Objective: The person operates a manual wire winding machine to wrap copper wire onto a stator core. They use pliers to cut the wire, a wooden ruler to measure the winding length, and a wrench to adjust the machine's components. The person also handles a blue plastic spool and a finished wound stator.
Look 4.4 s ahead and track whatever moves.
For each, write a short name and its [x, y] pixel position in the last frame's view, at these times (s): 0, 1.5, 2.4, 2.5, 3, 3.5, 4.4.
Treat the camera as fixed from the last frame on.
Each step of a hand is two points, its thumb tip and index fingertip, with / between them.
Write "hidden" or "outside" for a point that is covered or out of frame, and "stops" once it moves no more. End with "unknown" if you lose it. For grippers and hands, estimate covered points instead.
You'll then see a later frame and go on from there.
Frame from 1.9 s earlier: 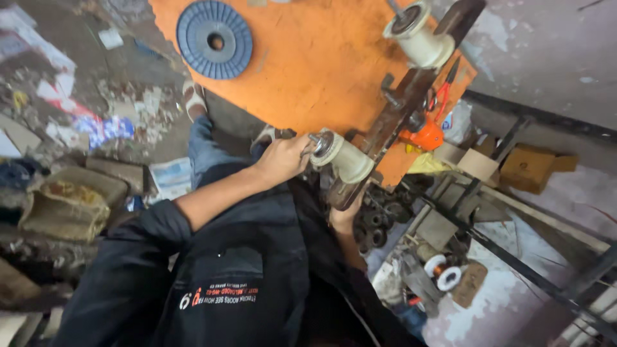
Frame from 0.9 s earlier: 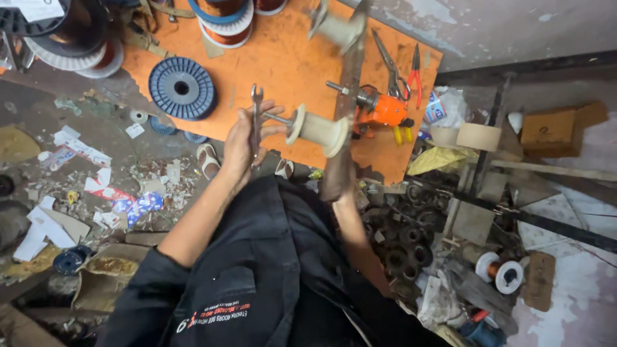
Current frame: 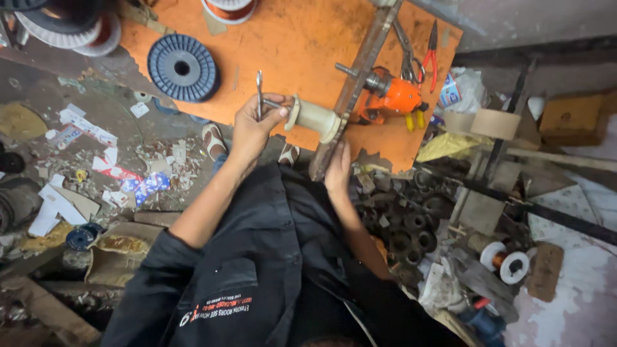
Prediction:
dark steel wrench: [259, 96] hidden [322, 103] stops
shiny silver wrench: hidden [210, 133] [270, 136] [274, 136] [281, 128] [329, 69] [312, 70]
yellow-handled pliers: [414, 118] [414, 118] [408, 136] [409, 144] [381, 181] [370, 175] [353, 168]
winding machine arm with two bobbins: [361, 79] [331, 83] [383, 71] [383, 71] [365, 77] [399, 66] [386, 63]
left hand: [287, 108]/[283, 95] [228, 153]/[215, 123] [266, 144]/[272, 129] [271, 143]/[278, 128] [278, 138]/[283, 123] [323, 87]/[327, 65] [312, 84]/[314, 68]
right hand: [338, 145]/[331, 141] [319, 172]/[318, 156] [405, 145]/[426, 125] [404, 155]/[424, 140] [371, 191]/[378, 174] [361, 185]/[365, 167] [353, 180]/[363, 155]

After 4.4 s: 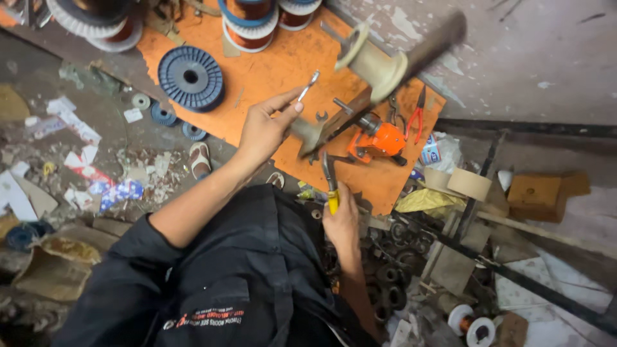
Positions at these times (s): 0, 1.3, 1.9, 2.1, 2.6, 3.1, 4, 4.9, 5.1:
shiny silver wrench: [305, 91] [279, 127] [281, 134] [279, 137] [278, 133] [276, 127] [278, 130] [301, 144] [296, 142]
yellow-handled pliers: [332, 188] [324, 169] [326, 173] [328, 171] [327, 169] [331, 182] [317, 181] stops
winding machine arm with two bobbins: [371, 96] [378, 97] [361, 103] [357, 104] [351, 105] [347, 95] [348, 98] [379, 104] [386, 97]
left hand: [303, 103]/[306, 89] [281, 138]/[286, 122] [280, 138]/[286, 128] [278, 149]/[283, 135] [273, 144]/[275, 128] [271, 140]/[273, 125] [270, 142]/[274, 140] [314, 197]/[315, 184] [373, 124]/[367, 124]
right hand: [329, 202]/[342, 179] [323, 158]/[338, 146] [322, 161]/[329, 154] [322, 160]/[330, 153] [310, 165]/[325, 152] [317, 188]/[321, 175] [295, 184]/[315, 163] [309, 193]/[321, 177] [313, 194]/[320, 180]

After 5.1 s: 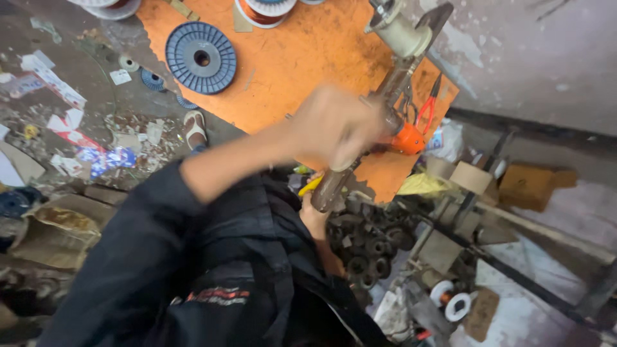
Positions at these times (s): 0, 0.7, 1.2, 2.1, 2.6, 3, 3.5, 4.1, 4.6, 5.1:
shiny silver wrench: [287, 152] [279, 139] [322, 85] [267, 83] [261, 81] [251, 79] stops
yellow-handled pliers: [311, 185] [314, 182] [320, 191] [355, 167] [357, 160] [358, 155] stops
winding machine arm with two bobbins: [388, 96] [379, 97] [381, 106] [376, 125] [365, 124] [365, 105] [369, 111] [368, 108] [323, 96] [323, 96]
left hand: [373, 135]/[367, 134] [264, 157]/[255, 148] [345, 27]/[336, 39] [255, 108]/[248, 102] [252, 112]/[258, 98] [314, 141]/[299, 94] [302, 145]/[302, 118] [288, 151]/[283, 113] outside outside
right hand: [308, 193]/[317, 179] [310, 192]/[316, 184] [318, 195]/[326, 183] [366, 164]/[373, 161] [416, 162]/[384, 130] [321, 172]/[346, 146] [333, 168]/[338, 158] [340, 160]/[331, 171] [271, 208]/[274, 202] [178, 284]/[173, 270]

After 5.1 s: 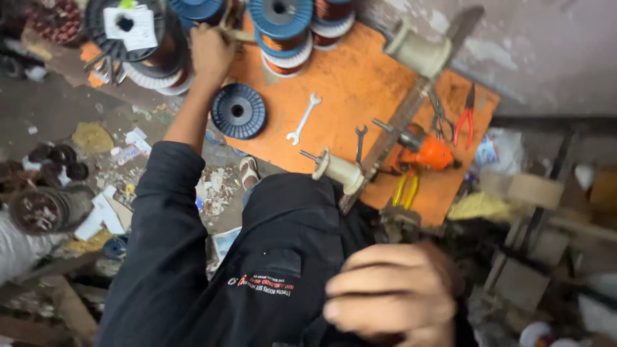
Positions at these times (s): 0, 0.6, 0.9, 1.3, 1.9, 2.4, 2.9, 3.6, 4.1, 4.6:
cloth measuring tape: [231, 31] [218, 53] [253, 80] [340, 147] [291, 155] [347, 184] [348, 163] [401, 284] [367, 249] [346, 265]
left hand: [233, 40]/[226, 39] outside unknown
right hand: [348, 327]/[341, 314] [360, 227]/[352, 226] [354, 210]/[346, 206] [316, 151]/[305, 142] [371, 224]/[360, 227] [440, 280]/[423, 275] [415, 285]/[411, 277] [414, 278]/[399, 284] [487, 283]/[475, 288] [370, 305]/[368, 263]

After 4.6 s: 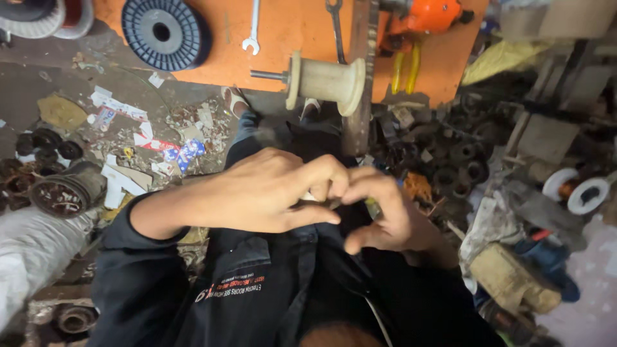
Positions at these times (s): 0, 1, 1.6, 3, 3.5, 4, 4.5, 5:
cloth measuring tape: [323, 199] outside outside [352, 24] [353, 20] stops
winding machine arm with two bobbins: [364, 19] [364, 19] [364, 19] outside outside outside outside outside
right hand: [353, 244]/[350, 191] [348, 123]/[330, 123] [337, 111]/[331, 103] [364, 101]/[379, 73] [347, 87]/[376, 54] [340, 101]/[376, 69] [341, 97]/[367, 72] [351, 103]/[360, 82]

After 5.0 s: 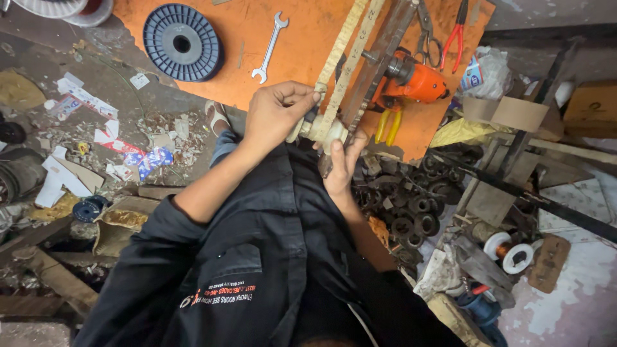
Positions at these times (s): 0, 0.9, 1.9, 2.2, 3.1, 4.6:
shiny silver wrench: [270, 47] [270, 47] [270, 47] [270, 47] [263, 37] [256, 104]
yellow-handled pliers: [389, 123] [389, 123] [389, 123] [389, 123] [389, 123] [394, 159]
cloth measuring tape: [345, 69] [342, 69] [341, 92] [339, 92] [341, 75] [341, 75]
winding machine arm with two bobbins: [379, 62] [374, 59] [377, 77] [378, 75] [368, 61] [363, 56]
left hand: [316, 97]/[314, 94] [313, 101]/[312, 97] [317, 114]/[316, 112] [317, 113]/[316, 111] [262, 59]/[257, 31] [267, 123]/[259, 96]
right hand: [338, 143]/[346, 124] [356, 139]/[348, 121] [317, 141]/[318, 133] [318, 143]/[320, 133] [312, 83]/[316, 67] [366, 148]/[374, 138]

